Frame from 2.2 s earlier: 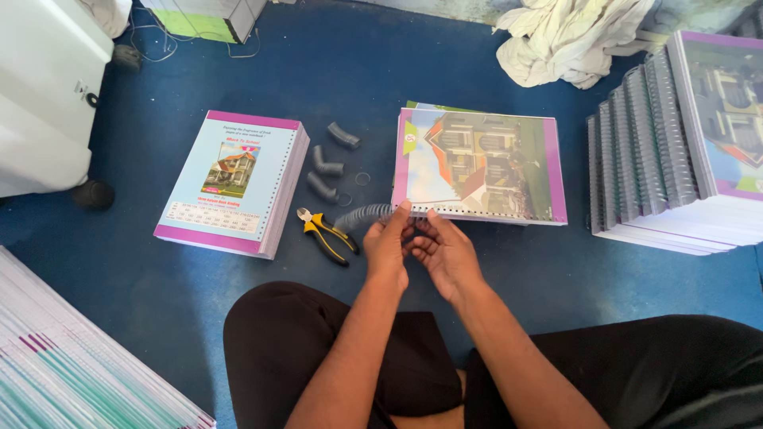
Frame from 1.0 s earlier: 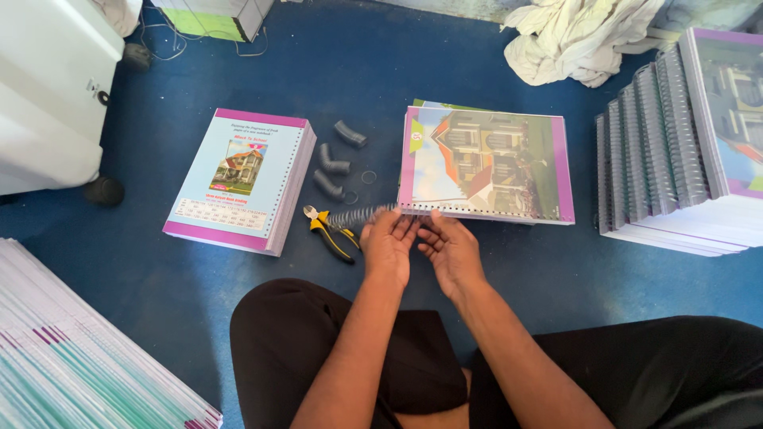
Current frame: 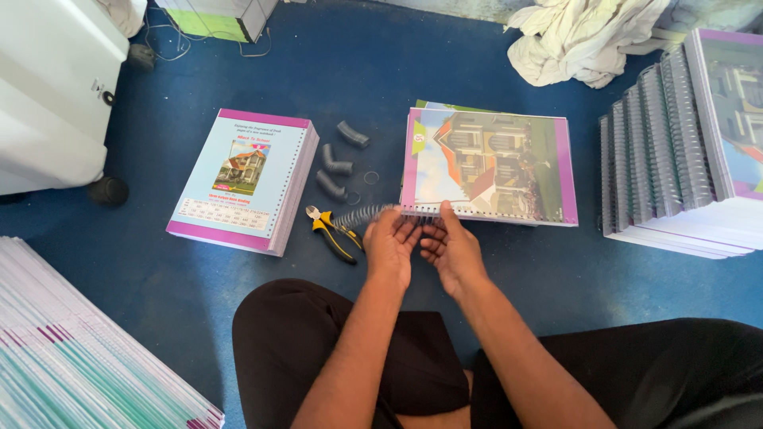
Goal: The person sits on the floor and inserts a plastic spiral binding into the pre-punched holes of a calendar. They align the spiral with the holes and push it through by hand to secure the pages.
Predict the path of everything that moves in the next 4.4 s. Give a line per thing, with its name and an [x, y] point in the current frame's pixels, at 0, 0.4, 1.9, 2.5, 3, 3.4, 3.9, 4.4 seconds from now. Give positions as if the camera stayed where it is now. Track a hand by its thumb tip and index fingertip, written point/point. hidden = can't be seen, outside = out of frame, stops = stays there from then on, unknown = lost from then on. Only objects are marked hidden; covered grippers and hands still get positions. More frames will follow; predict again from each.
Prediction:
right hand: [447, 205]/[432, 222] [455, 203]/[434, 212] [443, 210]/[430, 212] [445, 208]/[433, 219] [442, 211]/[441, 209] [441, 213]/[438, 209] [438, 213]/[440, 213] [435, 218]/[439, 205]

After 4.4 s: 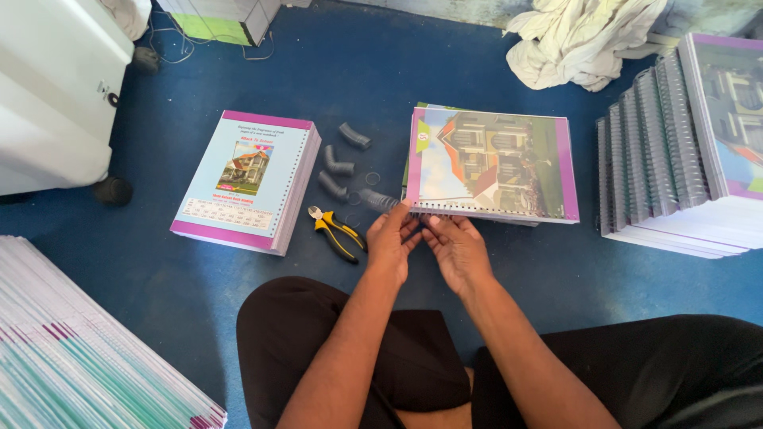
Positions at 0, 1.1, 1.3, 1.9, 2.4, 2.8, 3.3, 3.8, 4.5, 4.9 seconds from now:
right hand: [437, 219]/[441, 206] [440, 212]/[439, 219] [448, 211]/[448, 219] [456, 209]/[450, 220] [457, 210]/[442, 217] [456, 205]/[442, 223] [452, 205]/[441, 219] [454, 207]/[439, 211] [448, 206]/[436, 214] [440, 215]/[442, 211]

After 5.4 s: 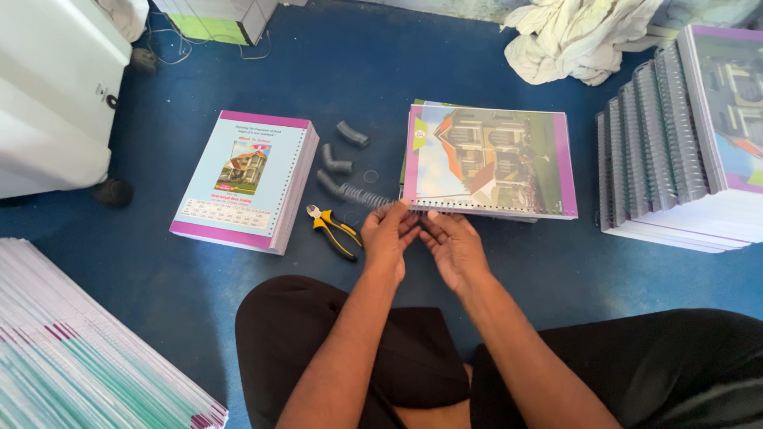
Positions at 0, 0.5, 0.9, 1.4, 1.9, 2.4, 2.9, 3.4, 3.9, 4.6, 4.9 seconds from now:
right hand: [435, 212]/[439, 208] [438, 208]/[438, 211] [434, 215]/[440, 202] [434, 212]/[437, 208] [435, 209]/[438, 213] [437, 208]/[437, 211] [448, 205]/[436, 210] [462, 201]/[441, 216] [461, 204]/[444, 207] [455, 203]/[439, 209] [462, 198]/[440, 215]

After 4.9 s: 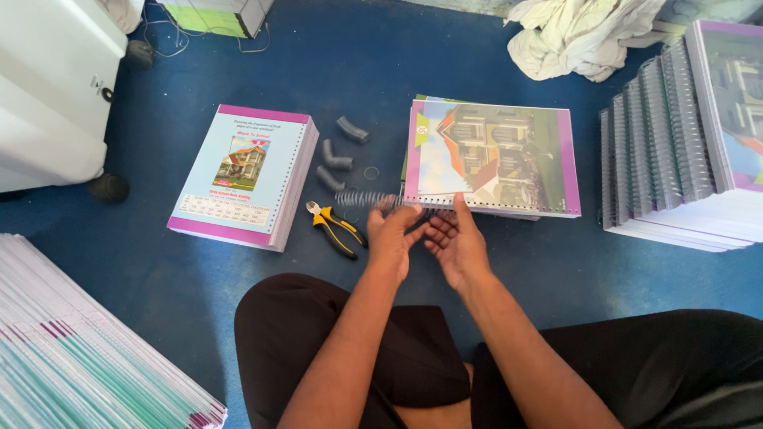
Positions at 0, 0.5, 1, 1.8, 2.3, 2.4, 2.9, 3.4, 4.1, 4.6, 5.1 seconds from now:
left hand: [414, 208]/[396, 197] [395, 196]/[394, 198] [403, 199]/[391, 204] [405, 201]/[393, 204] [407, 205]/[395, 195] [407, 206]/[394, 196] [407, 207]/[394, 196] [404, 194]/[392, 200] [409, 195]/[402, 202] [409, 203]/[395, 201] [405, 203]/[394, 196]
right hand: [462, 196]/[440, 214] [438, 207]/[437, 204] [439, 205]/[438, 207] [453, 198]/[440, 205] [460, 193]/[441, 206] [463, 194]/[444, 203] [466, 194]/[442, 207] [444, 206]/[447, 193] [440, 209]/[446, 197] [443, 203]/[439, 205] [443, 202]/[444, 203]

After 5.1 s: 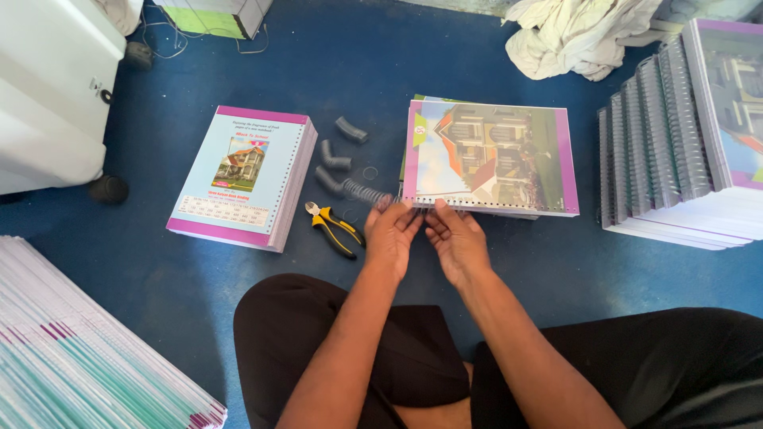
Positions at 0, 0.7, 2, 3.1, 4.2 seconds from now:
right hand: [442, 203]/[443, 203] [439, 205]/[439, 209] [456, 212]/[454, 215] [466, 197]/[448, 215] [461, 198]/[447, 202]

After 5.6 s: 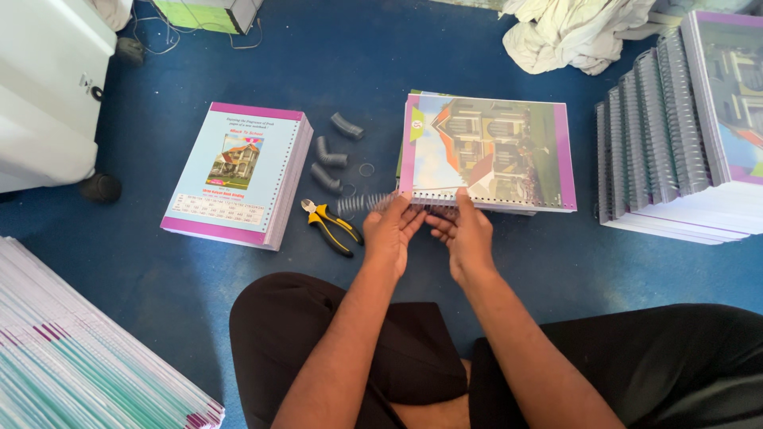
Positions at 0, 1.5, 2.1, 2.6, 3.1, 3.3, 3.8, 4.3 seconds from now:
left hand: [406, 196]/[408, 194] [409, 202]/[394, 196] [401, 197]/[393, 196] [399, 194]/[394, 202] [405, 200]/[407, 202] [402, 193]/[407, 204] [405, 204]/[398, 202] [405, 197]/[411, 195]
right hand: [464, 191]/[443, 199] [453, 192]/[447, 200] [444, 197]/[449, 200] [435, 207]/[443, 193] [441, 199]/[440, 206] [436, 207]/[437, 206] [443, 198]/[439, 212] [444, 198]/[441, 210]

